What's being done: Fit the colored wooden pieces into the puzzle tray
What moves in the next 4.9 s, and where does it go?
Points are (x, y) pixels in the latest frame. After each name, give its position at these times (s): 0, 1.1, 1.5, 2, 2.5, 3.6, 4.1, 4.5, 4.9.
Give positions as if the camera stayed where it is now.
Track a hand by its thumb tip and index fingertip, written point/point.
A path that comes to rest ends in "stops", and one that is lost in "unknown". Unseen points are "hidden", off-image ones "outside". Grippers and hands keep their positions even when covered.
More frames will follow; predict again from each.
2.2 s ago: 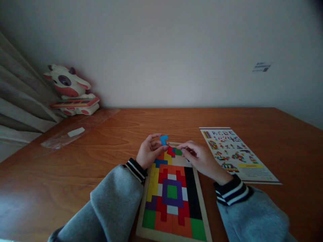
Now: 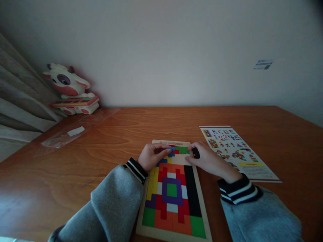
blue T-shaped wooden piece: (171, 149) (169, 148) (169, 149) (173, 151) (176, 162) (182, 162) stops
red Z-shaped wooden piece: (175, 151) (175, 151) (175, 151) (176, 148) (182, 144) (180, 156) (182, 157) (184, 158) (181, 157)
small white square piece: (191, 154) (191, 154) (191, 156) (182, 155) (189, 151) (188, 161) (190, 156) (191, 152) (192, 148)
left hand: (172, 151)/(173, 150) (171, 149)/(172, 148) (172, 151)/(173, 148) (174, 156)/(173, 149) (175, 159)/(171, 154) (177, 172)/(182, 169) (177, 172)/(182, 168) (178, 170)/(181, 167) (177, 169)/(179, 167)
right hand: (187, 157)/(188, 152) (190, 157)/(191, 152) (190, 155)/(189, 155) (180, 151)/(176, 150) (185, 146)/(183, 146) (182, 155)/(182, 159) (184, 154)/(189, 160) (181, 155)/(184, 152) (182, 156)/(187, 146)

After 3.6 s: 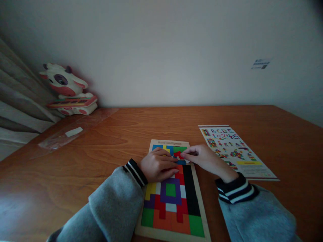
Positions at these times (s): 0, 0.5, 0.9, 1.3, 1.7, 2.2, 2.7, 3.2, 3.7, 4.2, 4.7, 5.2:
small white square piece: (187, 161) (189, 156) (190, 152) (191, 148) (189, 148) (190, 149) (190, 148) (177, 149) (171, 152) (170, 151) (172, 155) (172, 155)
short black wooden bar: (193, 153) (196, 153) (192, 151) (194, 147) (192, 148) (194, 148) (194, 148) (192, 146) (190, 144) hidden hidden hidden
left hand: (176, 172)/(181, 168) (176, 172)/(181, 168) (177, 170)/(180, 167) (176, 169)/(178, 167) (174, 164)/(176, 163) (175, 168)/(179, 164) (175, 167)/(179, 164) (174, 158)/(174, 146) (171, 154)/(170, 152) (170, 153)/(169, 152) (171, 156)/(171, 156) (171, 156)/(171, 156)
right hand: (181, 155)/(181, 158) (182, 154)/(188, 159) (180, 155)/(183, 152) (181, 156)/(186, 146) (179, 155)/(185, 146) (182, 155)/(186, 146) (181, 155)/(186, 146) (178, 149)/(176, 146) (186, 142)/(186, 137) (191, 145)/(192, 145) (179, 162)/(182, 159) (179, 162)/(180, 156)

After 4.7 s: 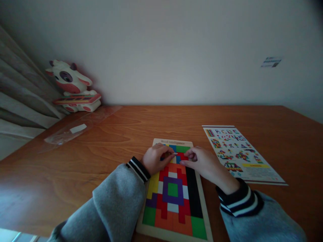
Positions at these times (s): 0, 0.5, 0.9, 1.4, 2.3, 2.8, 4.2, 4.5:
blue T-shaped wooden piece: (178, 159) (180, 158) (179, 152) (176, 153) stops
small white square piece: (175, 154) (175, 154) (176, 157) (174, 149) (173, 147) stops
short black wooden bar: hidden hidden hidden hidden hidden hidden (197, 152) (184, 148)
green square wooden piece: (180, 149) (180, 149) (180, 149) (180, 149) (194, 139) stops
green square wooden piece: (186, 149) (186, 149) (186, 149) (186, 149) (186, 149) (188, 143) (189, 136) (189, 136)
left hand: (174, 155)/(174, 155) (174, 156)/(174, 155) (176, 159)/(177, 158) (174, 152)/(173, 151) (173, 150)/(172, 150) (173, 151)/(172, 149) (172, 149)/(171, 149) (172, 148)/(171, 148)
right hand: (182, 162)/(185, 158) (182, 162)/(183, 155) (181, 155)/(180, 154) (180, 157)/(180, 147) (197, 141)/(192, 139) (188, 147)/(184, 146) (199, 156)/(198, 151) (189, 147)/(186, 147)

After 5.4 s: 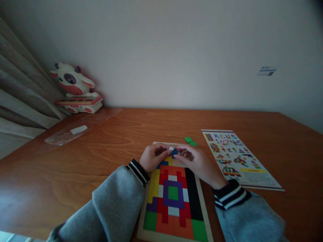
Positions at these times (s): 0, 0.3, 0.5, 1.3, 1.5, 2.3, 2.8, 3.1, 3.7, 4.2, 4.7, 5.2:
blue T-shaped wooden piece: (175, 153) (175, 152) (178, 147) (177, 163) (180, 165) stops
red Z-shaped wooden piece: (181, 153) (176, 156) (173, 153) (173, 153) (173, 153) (185, 162) stops
small white square piece: (172, 149) (171, 147) (169, 146) (169, 147) (170, 147) (177, 162) (178, 164) (176, 159) stops
left hand: (172, 152)/(172, 151) (173, 151)/(171, 150) (172, 150)/(169, 149) (171, 150)/(168, 148) (172, 151)/(169, 149) (176, 164)/(178, 162) (176, 166)/(178, 164) (176, 162)/(177, 160) stops
right hand: (177, 155)/(175, 149) (178, 153)/(176, 151) (184, 149)/(184, 147) (182, 165)/(182, 165) (182, 163)/(182, 165) (189, 159)/(185, 157) (186, 163)/(185, 162) (183, 158)/(181, 156) (194, 147)/(195, 143) (195, 145)/(195, 143) (195, 146)/(190, 144) (190, 147)/(188, 140)

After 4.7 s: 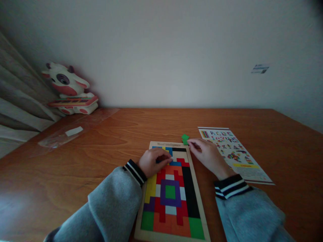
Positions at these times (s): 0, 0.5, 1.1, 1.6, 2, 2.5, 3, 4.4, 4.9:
small white square piece: (172, 158) (172, 159) (172, 159) (172, 159) (172, 159) (174, 160) (175, 163) (174, 160) (153, 138)
green square wooden piece: (186, 143) (185, 141) (188, 143) (181, 148) (177, 154) stops
green square wooden piece: (185, 138) (185, 138) (185, 138) (185, 138) (185, 138) (185, 138) (194, 143) (182, 154) (183, 154)
left hand: (171, 161)/(171, 159) (172, 161)/(172, 160) (172, 161)/(172, 160) (172, 161)/(172, 160) (172, 161)/(172, 160) (172, 161)/(172, 160) (173, 164)/(171, 163) (172, 162)/(172, 162) (157, 138)/(155, 136)
right hand: (192, 144)/(187, 142) (186, 145)/(185, 138) (189, 145)/(184, 142) (186, 150)/(179, 149) (179, 159)/(175, 158) (187, 145)/(182, 138) (194, 144)/(191, 139) (183, 150)/(182, 145) (187, 145)/(186, 144)

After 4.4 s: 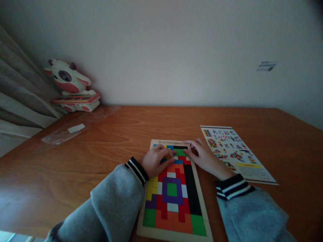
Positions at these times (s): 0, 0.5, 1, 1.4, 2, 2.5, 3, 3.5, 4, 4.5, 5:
small white square piece: (176, 158) (155, 136) (161, 139) (176, 158) (172, 155) (172, 155) (171, 155) (171, 154) (170, 152) (181, 150) (190, 148)
green square wooden piece: (178, 152) (178, 152) (178, 152) (177, 152) (177, 148) (188, 145) (189, 142) (176, 144) (176, 146) (197, 131) (197, 132)
green square wooden piece: (184, 153) (185, 153) (185, 152) (185, 153) (185, 153) (185, 152) (188, 152) (176, 154) (175, 153) (193, 135) (191, 135)
left hand: (174, 161)/(173, 160) (158, 136)/(156, 134) (164, 141)/(163, 138) (173, 160)/(176, 158) (173, 158)/(173, 155) (173, 157)/(174, 155) (173, 158)/(174, 154) (173, 157)/(175, 155) (172, 154)/(174, 153) (184, 152)/(182, 151) (192, 148)/(187, 151)
right hand: (185, 149)/(184, 144) (189, 143)/(187, 143) (182, 153)/(182, 149) (180, 154)/(180, 151) (181, 149)/(177, 148) (181, 149)/(184, 142) (190, 148)/(186, 145) (177, 151)/(176, 148) (177, 152)/(175, 150) (197, 135)/(197, 133) (196, 135)/(195, 134)

